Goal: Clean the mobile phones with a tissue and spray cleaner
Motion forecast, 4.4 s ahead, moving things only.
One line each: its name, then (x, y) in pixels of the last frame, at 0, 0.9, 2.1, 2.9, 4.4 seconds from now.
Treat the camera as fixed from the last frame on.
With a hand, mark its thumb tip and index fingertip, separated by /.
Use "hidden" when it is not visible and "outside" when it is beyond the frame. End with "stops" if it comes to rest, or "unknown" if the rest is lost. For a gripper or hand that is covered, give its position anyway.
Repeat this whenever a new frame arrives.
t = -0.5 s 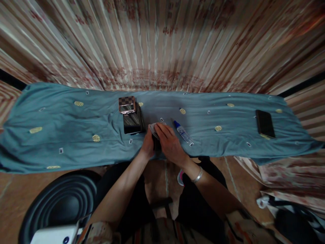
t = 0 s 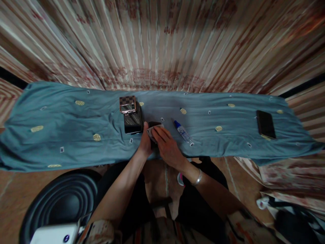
white tissue: (153, 131) (157, 130) (155, 142) (153, 141) (163, 128)
left hand: (146, 119)/(157, 126) (150, 123)/(159, 124) (141, 117)/(153, 120) (147, 120)/(158, 128) (151, 121)/(163, 124)
right hand: (158, 142)/(149, 131) (162, 138)/(155, 125) (160, 145)/(152, 137) (158, 143)/(151, 139) (167, 131)/(159, 124)

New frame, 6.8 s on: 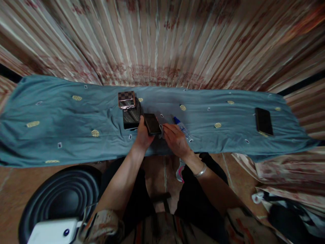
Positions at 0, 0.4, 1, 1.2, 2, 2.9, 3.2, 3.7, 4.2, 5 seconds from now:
small dark rectangular case: (151, 124) (151, 124) (154, 124) (156, 124) hidden (154, 126) (151, 124) (151, 124) (153, 125) (158, 131)
white tissue: (161, 131) (157, 132) (154, 134) (155, 130) (162, 125) (161, 125) (158, 131) (158, 132) (153, 134) (159, 123)
left hand: (142, 116)/(153, 116) (142, 116)/(154, 115) (145, 114)/(159, 120) (148, 114)/(160, 121) unknown
right hand: (164, 132)/(158, 128) (161, 135)/(154, 130) (159, 136)/(151, 128) (160, 133)/(153, 124) (166, 125)/(159, 119) (165, 128)/(158, 121) (164, 134)/(157, 127) (163, 136)/(157, 129) (157, 137)/(152, 130) (159, 128)/(156, 121)

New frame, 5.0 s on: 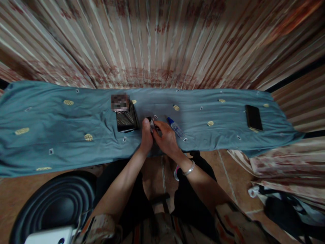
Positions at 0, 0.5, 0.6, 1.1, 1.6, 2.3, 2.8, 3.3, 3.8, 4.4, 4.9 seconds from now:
small dark rectangular case: (152, 133) (156, 137) (156, 136) (155, 135) (151, 133) (151, 134) (148, 124) (154, 135) (154, 131) (149, 129) (146, 126)
white tissue: (152, 125) (152, 121) (153, 121) (157, 127) (151, 124) (149, 127) (146, 132) (153, 125) (160, 123) (150, 125) (151, 134)
right hand: (153, 129)/(150, 123) (155, 123)/(150, 121) (155, 123)/(150, 122) (159, 121)/(155, 124) (156, 129)/(148, 119) (155, 132)/(145, 123) (153, 136)/(143, 127) (158, 129)/(149, 117) (163, 126)/(156, 116) (157, 131)/(151, 120) (156, 140)/(150, 129)

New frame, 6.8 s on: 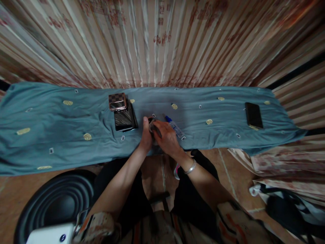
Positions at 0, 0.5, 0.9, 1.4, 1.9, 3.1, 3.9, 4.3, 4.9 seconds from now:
small dark rectangular case: (151, 127) (155, 136) (153, 134) (153, 131) (144, 128) (148, 126) (152, 108) (153, 102) (156, 101)
white tissue: (151, 126) (154, 128) (155, 125) (156, 126) (152, 133) (160, 140) (159, 118) (157, 111) (160, 111)
left hand: (145, 116)/(155, 121) (149, 117)/(161, 118) (151, 117)/(157, 121) (153, 119)/(154, 118) (139, 115)/(143, 113) (138, 113)/(148, 115) (150, 119)/(147, 115) (152, 122)/(146, 116) (152, 123)/(148, 116)
right hand: (154, 130)/(150, 124) (157, 125)/(151, 119) (158, 123)/(154, 118) (157, 121)/(152, 119) (149, 129)/(149, 137) (155, 134)/(156, 137) (155, 110)/(156, 116) (153, 105)/(155, 110) (158, 104)/(158, 109)

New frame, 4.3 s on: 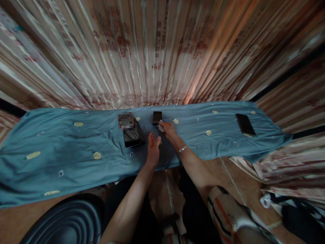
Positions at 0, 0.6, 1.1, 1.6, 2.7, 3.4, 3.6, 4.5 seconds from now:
white tissue: (161, 127) (164, 126) (161, 133) (162, 139) (155, 140) stops
clear spray bottle with blue cap: (181, 138) (181, 138) (181, 138) (181, 138) (177, 143) (164, 145) (165, 145) (179, 140)
left hand: (159, 137)/(153, 132) (159, 138)/(154, 132) (158, 136)/(159, 136) (162, 143)/(161, 141) (155, 139)/(153, 135) (157, 147)/(156, 138) (158, 148)/(157, 138) (153, 144)/(152, 136)
right hand: (157, 121)/(160, 125) (162, 120)/(162, 124) (164, 127)/(159, 125) (166, 139)/(163, 130) (173, 134)/(166, 129) (159, 147)/(153, 138) (159, 146)/(154, 137) (174, 139)/(174, 129)

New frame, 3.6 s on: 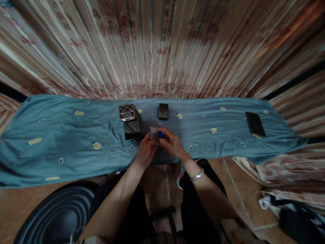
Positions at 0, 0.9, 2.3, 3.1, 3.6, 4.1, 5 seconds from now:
white tissue: (154, 136) (155, 135) (165, 131) (170, 125) (171, 118) (160, 125) (163, 124)
clear spray bottle with blue cap: (166, 140) (182, 136) (189, 135) stops
checkered case with metal trim: (127, 112) (127, 112) (127, 112) (147, 115) (165, 123) (156, 122) (164, 123)
left hand: (159, 142)/(158, 132) (154, 138)/(153, 130) (136, 116)/(118, 105) (147, 119)/(139, 112) (164, 127)/(168, 124) (157, 125)/(160, 123) (166, 129)/(163, 122)
right hand: (160, 140)/(155, 131) (176, 135)/(177, 124) (169, 126)/(166, 125) (174, 121)/(170, 121) (167, 126)/(167, 115) (154, 140)/(159, 120) (166, 132)/(162, 121)

